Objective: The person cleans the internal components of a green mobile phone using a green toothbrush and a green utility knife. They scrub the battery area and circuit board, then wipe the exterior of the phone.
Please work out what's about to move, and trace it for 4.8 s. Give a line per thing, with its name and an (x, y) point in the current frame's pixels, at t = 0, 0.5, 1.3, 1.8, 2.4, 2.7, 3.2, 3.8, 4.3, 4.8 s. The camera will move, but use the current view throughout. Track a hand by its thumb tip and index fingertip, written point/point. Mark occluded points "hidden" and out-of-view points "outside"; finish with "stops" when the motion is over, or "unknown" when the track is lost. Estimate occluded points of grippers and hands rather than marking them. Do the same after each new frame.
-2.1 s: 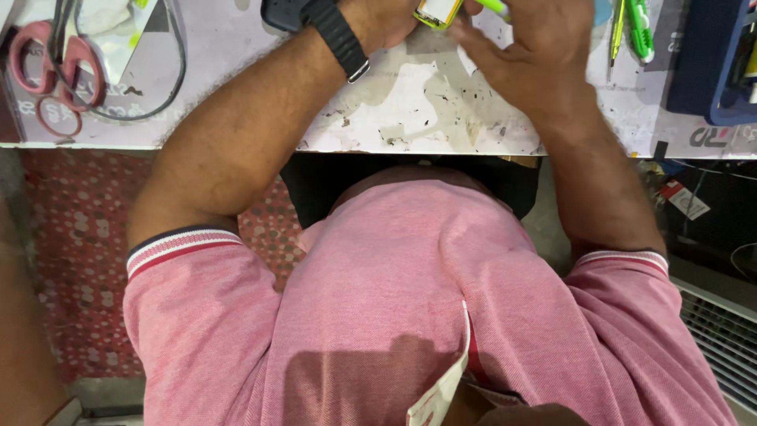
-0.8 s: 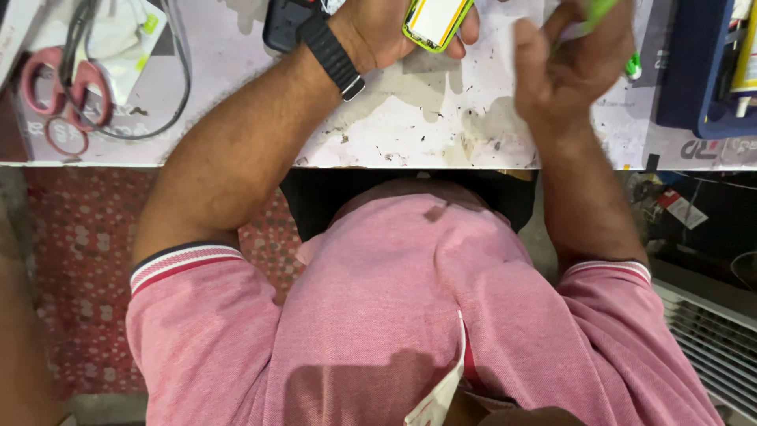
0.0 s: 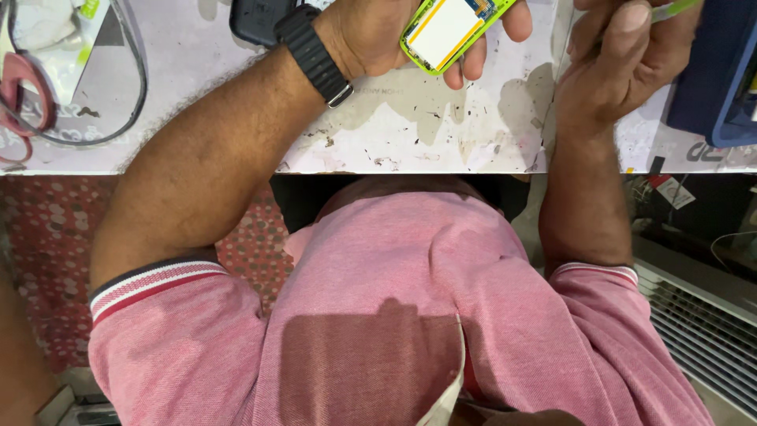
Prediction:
green mobile phone: (455, 24) (461, 22) (478, 24) (473, 21) (477, 17) stops
green toothbrush: (668, 11) (669, 11) (668, 16) (668, 16) (666, 20) (664, 20) (663, 21) (660, 20) (654, 19) (652, 19)
left hand: outside/(499, 23) outside/(503, 23) (469, 41)/(511, 34) outside/(511, 25) outside/(508, 29) outside/(514, 24) stops
right hand: (639, 19)/outside (639, 20)/outside (633, 22)/(615, 3) (636, 26)/(606, 10) (628, 33)/(595, 10) (628, 32)/(597, 8) (626, 35)/(596, 7) (622, 34)/(594, 6) (618, 32)/(590, 4) (615, 32)/outside

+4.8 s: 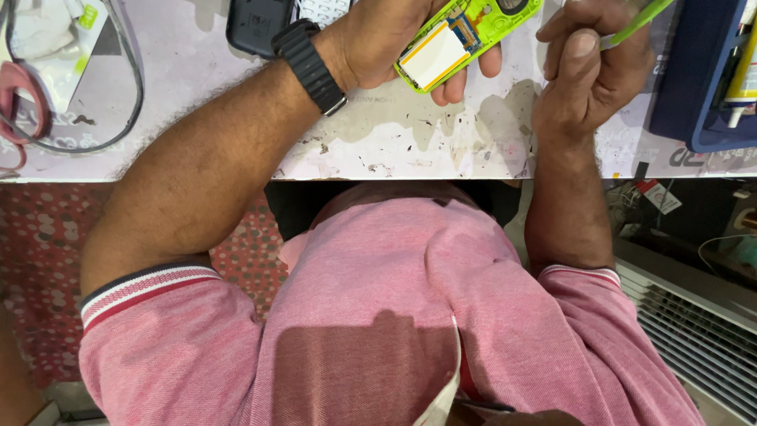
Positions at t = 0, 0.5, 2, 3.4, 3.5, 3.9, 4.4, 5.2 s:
green toothbrush: (625, 32) (621, 35) (612, 33) (597, 32) stops
right hand: (591, 44)/(567, 14) (587, 48)/(567, 14) (564, 34)/(565, 13) (548, 26)/(554, 1) (546, 27)/(552, 2) (548, 28)/(554, 5) (549, 28)/(558, 11) (549, 24)/(567, 2)

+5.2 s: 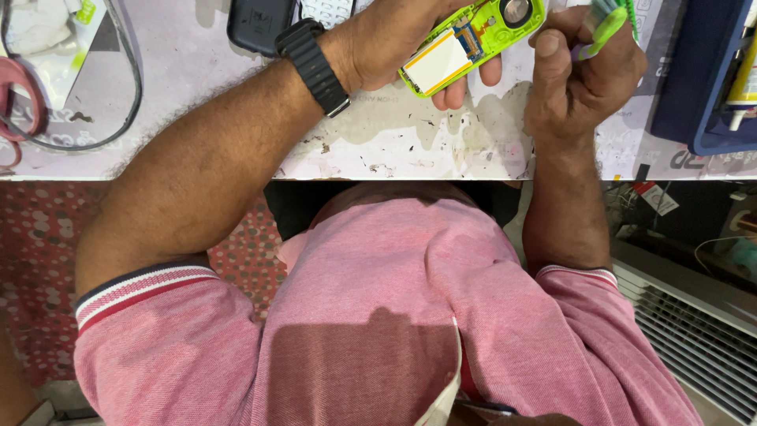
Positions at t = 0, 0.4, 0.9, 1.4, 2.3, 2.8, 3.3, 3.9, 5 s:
green mobile phone: (472, 40) (472, 41) (472, 42) (471, 42) (472, 43) (470, 43) (438, 25) (441, 15) outside
green toothbrush: (597, 43) (595, 42) (593, 42) (593, 39) (594, 38) (603, 41) (499, 80) (474, 54) (449, 41)
left hand: outside/(500, 43) outside/(500, 43) outside/(500, 46) outside/(498, 52) outside/(500, 46) outside/(501, 40) outside/(472, 16) outside/(449, 10) outside
right hand: (548, 31)/(565, 10) (545, 30)/(557, 18) (539, 32)/(553, 16) (538, 27)/(552, 15) (535, 25)/(554, 6) (543, 28)/(559, 21) (467, 60)/(493, 42) (462, 47)/(479, 18) (454, 46)/(476, 2)

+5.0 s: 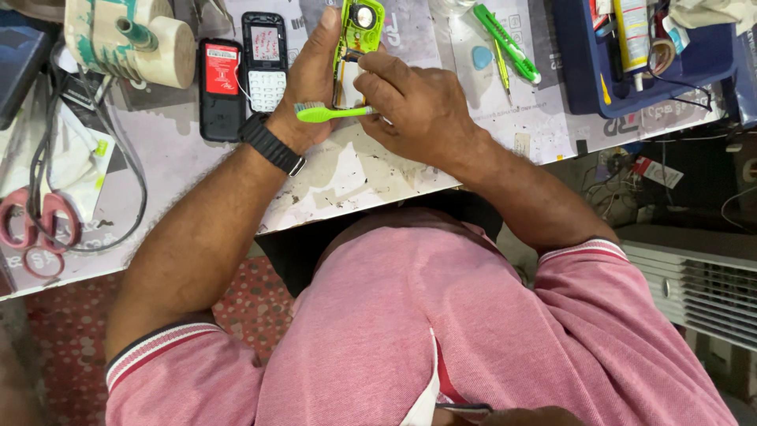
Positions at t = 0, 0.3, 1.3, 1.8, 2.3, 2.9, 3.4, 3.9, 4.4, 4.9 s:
green mobile phone: (356, 53) (362, 49) (348, 78) (351, 81) (349, 76) (348, 63) (350, 51) (350, 49) (338, 51) (342, 50)
green toothbrush: (358, 111) (363, 111) (398, 93) hidden hidden outside outside outside outside outside
left hand: (324, 13)/(372, 30) (331, 11)/(371, 15) (338, 35)/(375, 59) (343, 38)/(374, 66) (314, 13)/(373, 52) outside/(382, 21) outside/(388, 15) outside/(390, 12) outside/(366, 11) outside/(371, 16)
right hand: (367, 113)/(363, 83) (366, 112)/(361, 84) (389, 62)/(380, 52) unknown

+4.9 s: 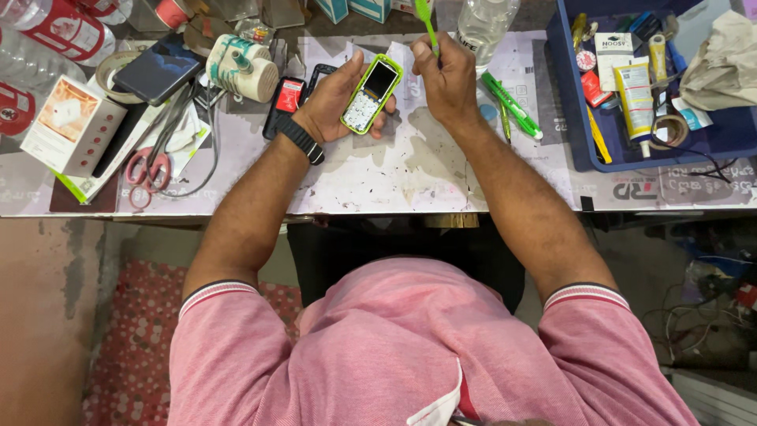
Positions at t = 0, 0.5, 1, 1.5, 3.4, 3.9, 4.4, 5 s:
green mobile phone: (371, 93) (374, 93) (374, 94) (378, 96) (373, 123) (372, 117) (371, 112) (373, 100)
green toothbrush: (432, 35) (418, 43) (413, 49) (424, 41) hidden (440, 108) (441, 123) (462, 163)
left hand: (355, 49)/(391, 76) (357, 49)/(392, 78) (364, 53)/(391, 81) (371, 56)/(396, 85) (379, 91)/(396, 110) unknown
right hand: (417, 45)/(417, 51) (406, 54)/(412, 52) (399, 63)/(404, 61) (400, 66)/(399, 66) unknown

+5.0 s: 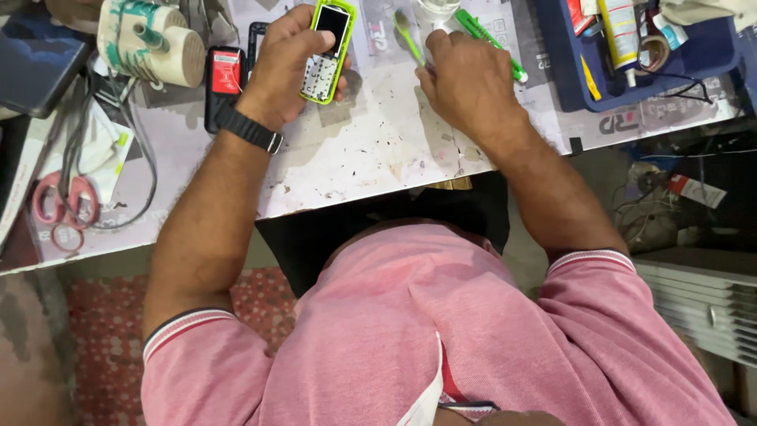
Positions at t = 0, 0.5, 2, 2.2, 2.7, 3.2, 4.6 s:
green mobile phone: (328, 51) (332, 50) (358, 67) (362, 70) (347, 91) (355, 99) (368, 53)
left hand: (333, 30)/(345, 19) (341, 37)/(352, 14) (347, 77)/(352, 56) (346, 80)/(348, 66) (331, 107)/(355, 68) (359, 92)/(366, 65) (366, 51)/(375, 34)
right hand: (420, 70)/(435, 49) (369, 16)/(384, 17) (386, 33)/(390, 35) (389, 32)/(393, 33) (367, 56)/(357, 43) (373, 68)/(365, 60) (395, 10)/(391, 4)

